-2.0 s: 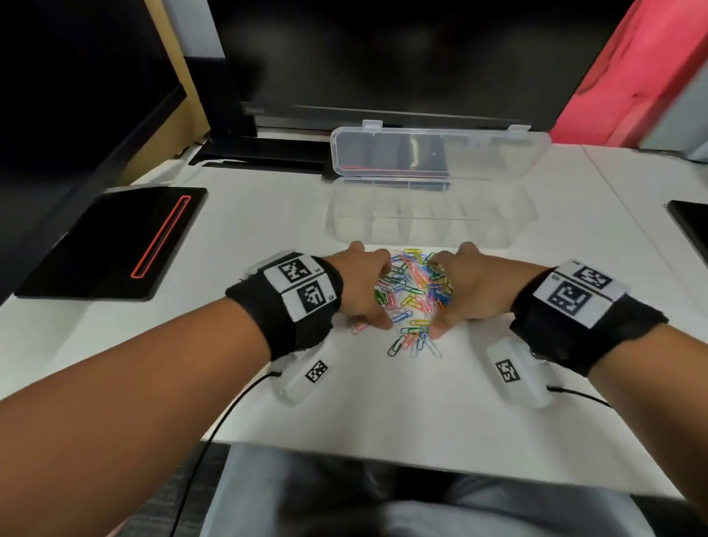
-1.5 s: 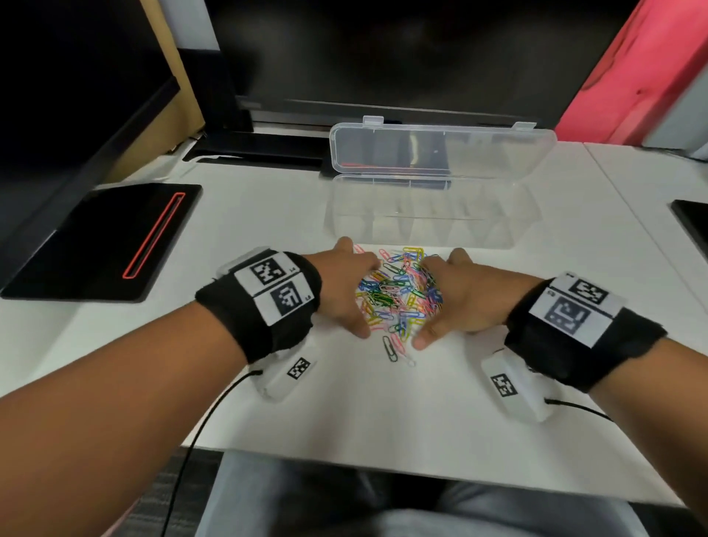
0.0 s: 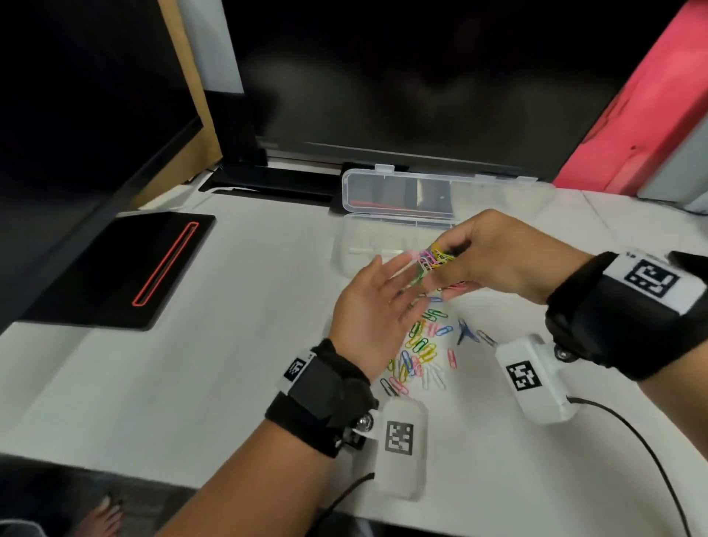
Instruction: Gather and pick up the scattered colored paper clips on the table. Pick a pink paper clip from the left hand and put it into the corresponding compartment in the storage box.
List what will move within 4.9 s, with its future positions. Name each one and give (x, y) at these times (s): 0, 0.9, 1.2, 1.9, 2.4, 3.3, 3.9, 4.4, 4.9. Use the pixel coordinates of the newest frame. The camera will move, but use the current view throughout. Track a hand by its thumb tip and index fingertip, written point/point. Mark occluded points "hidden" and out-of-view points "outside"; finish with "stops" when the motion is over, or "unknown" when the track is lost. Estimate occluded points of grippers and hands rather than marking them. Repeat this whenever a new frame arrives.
bunch of mixed-color paper clips: (434, 259) (397, 300) (394, 298) (397, 299) (396, 292) (396, 297) (395, 289) stops
pink paper clips: hidden hidden hidden (402, 284) (430, 258) hidden hidden hidden hidden
left hand: (385, 258)/(417, 259) (401, 267)/(434, 260) (378, 266)/(430, 265) (393, 270)/(428, 264) (391, 264)/(426, 258) (392, 269)/(428, 259) (394, 264)/(428, 256) (394, 260)/(421, 254) (393, 261)/(426, 251)
right hand: (425, 288)/(423, 277) (411, 273)/(402, 266) (410, 278)/(392, 274) (406, 282)/(393, 280) (424, 274)/(416, 254) (408, 298)/(396, 290) (452, 242)/(462, 248) (403, 261)/(396, 263) (408, 277)/(412, 277)

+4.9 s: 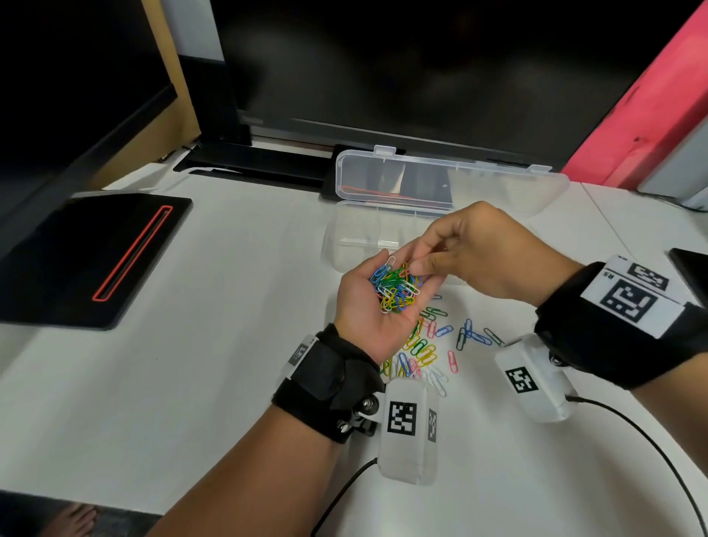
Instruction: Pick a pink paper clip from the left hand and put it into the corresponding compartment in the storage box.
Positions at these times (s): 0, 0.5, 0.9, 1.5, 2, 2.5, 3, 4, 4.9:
pink paper clips: hidden (486, 255) hidden hidden hidden hidden hidden hidden (509, 276)
right hand: (410, 273)/(414, 273) (479, 247)/(503, 242) (392, 310)/(374, 281) (401, 286)/(394, 276) (425, 261)/(428, 280) (461, 231)/(482, 247) (381, 299)/(365, 293) (570, 175)/(574, 208) (515, 166)/(510, 207)

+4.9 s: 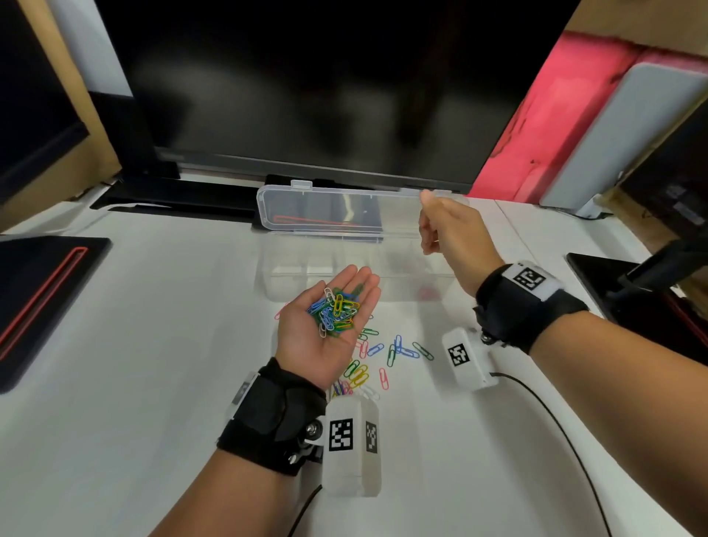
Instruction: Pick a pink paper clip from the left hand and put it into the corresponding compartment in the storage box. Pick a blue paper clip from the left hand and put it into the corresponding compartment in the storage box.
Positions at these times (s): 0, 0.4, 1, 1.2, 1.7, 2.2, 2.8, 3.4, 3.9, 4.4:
blue paper clips: hidden hidden (348, 286) (370, 257) (386, 270) (376, 277) (410, 256) (396, 258) (384, 261) (384, 270)
right hand: (421, 193)/(422, 229) (354, 301)/(343, 298) (358, 283)/(346, 276) (380, 257)/(360, 261) (357, 293)/(335, 284) (352, 305)/(334, 300) (399, 256)/(415, 246) (327, 303)/(323, 302) (365, 253)/(379, 261) (374, 267)/(368, 268)

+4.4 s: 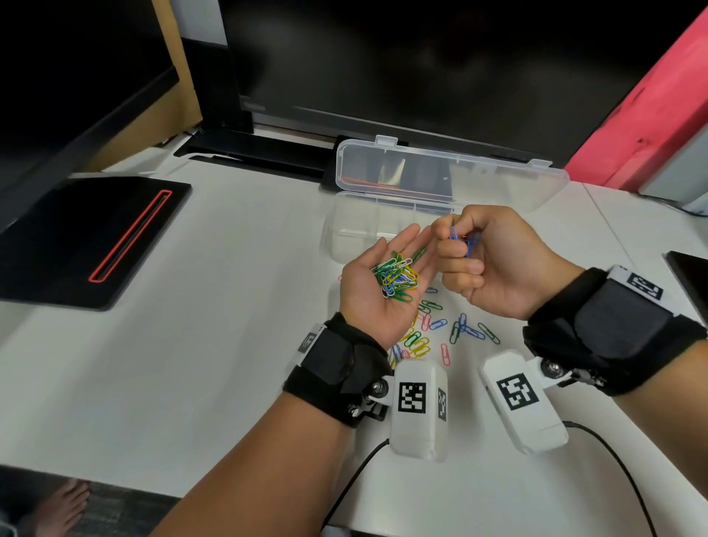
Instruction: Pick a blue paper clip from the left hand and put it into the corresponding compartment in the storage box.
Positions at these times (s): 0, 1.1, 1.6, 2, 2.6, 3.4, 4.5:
blue paper clips: (467, 240) hidden hidden hidden hidden (541, 228) (467, 268)
right hand: (454, 236)/(450, 235) (387, 285)/(397, 287) (398, 286)/(397, 290) (392, 283)/(394, 284) (391, 289)/(388, 292) (530, 216)/(548, 226) (472, 194)/(451, 204)

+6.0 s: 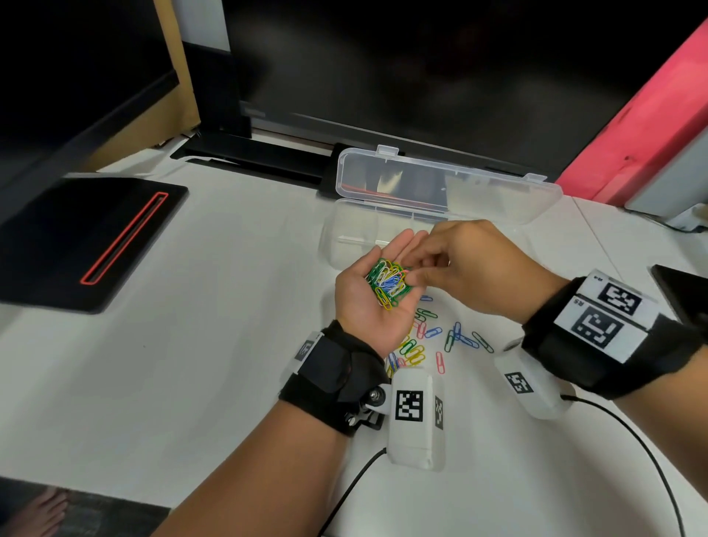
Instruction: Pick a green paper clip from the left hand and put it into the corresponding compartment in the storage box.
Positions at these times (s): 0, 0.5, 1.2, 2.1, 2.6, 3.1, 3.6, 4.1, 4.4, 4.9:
green paper clips: hidden hidden (401, 285) (410, 249) (453, 224) hidden hidden hidden (460, 209) (449, 233)
left hand: (381, 252)/(414, 239) (381, 250)/(414, 237) (377, 246)/(412, 233) (383, 248)/(416, 234) (388, 247)/(420, 239) (387, 248)/(421, 238) (375, 245)/(418, 237) (381, 251)/(413, 239) (370, 242)/(417, 234) (371, 243)/(415, 236)
right hand: (406, 278)/(397, 266) (431, 240)/(413, 236) (401, 286)/(402, 278) (427, 248)/(426, 257) (454, 225)/(477, 233) (442, 223)/(464, 225) (397, 218)/(408, 218) (375, 277)/(371, 274) (443, 192)/(458, 207) (430, 219)/(404, 212)

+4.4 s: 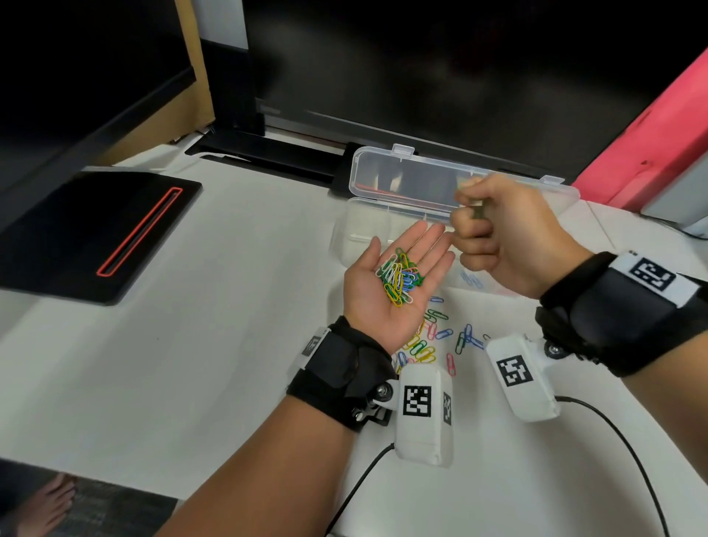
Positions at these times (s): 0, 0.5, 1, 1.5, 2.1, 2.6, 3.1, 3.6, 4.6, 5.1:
green paper clips: (477, 209) (464, 234) (475, 223) (487, 211) (456, 250) (434, 252) (415, 255) hidden hidden (530, 192)
left hand: (382, 242)/(431, 235) (383, 242)/(428, 236) (390, 244)/(433, 236) (380, 239)/(421, 227) (372, 239)/(413, 224) (378, 237)/(417, 222) (379, 241)/(418, 226) (386, 244)/(426, 234) (386, 247)/(423, 238) (394, 243)/(437, 235)
right hand: (460, 192)/(475, 207) (445, 219)/(418, 211) (405, 250)/(402, 257) (469, 200)/(495, 220) (418, 263)/(413, 269) (414, 267)/(411, 274) (422, 255)/(428, 262) (433, 229)/(444, 253) (416, 272)/(411, 274) (532, 200)/(569, 205)

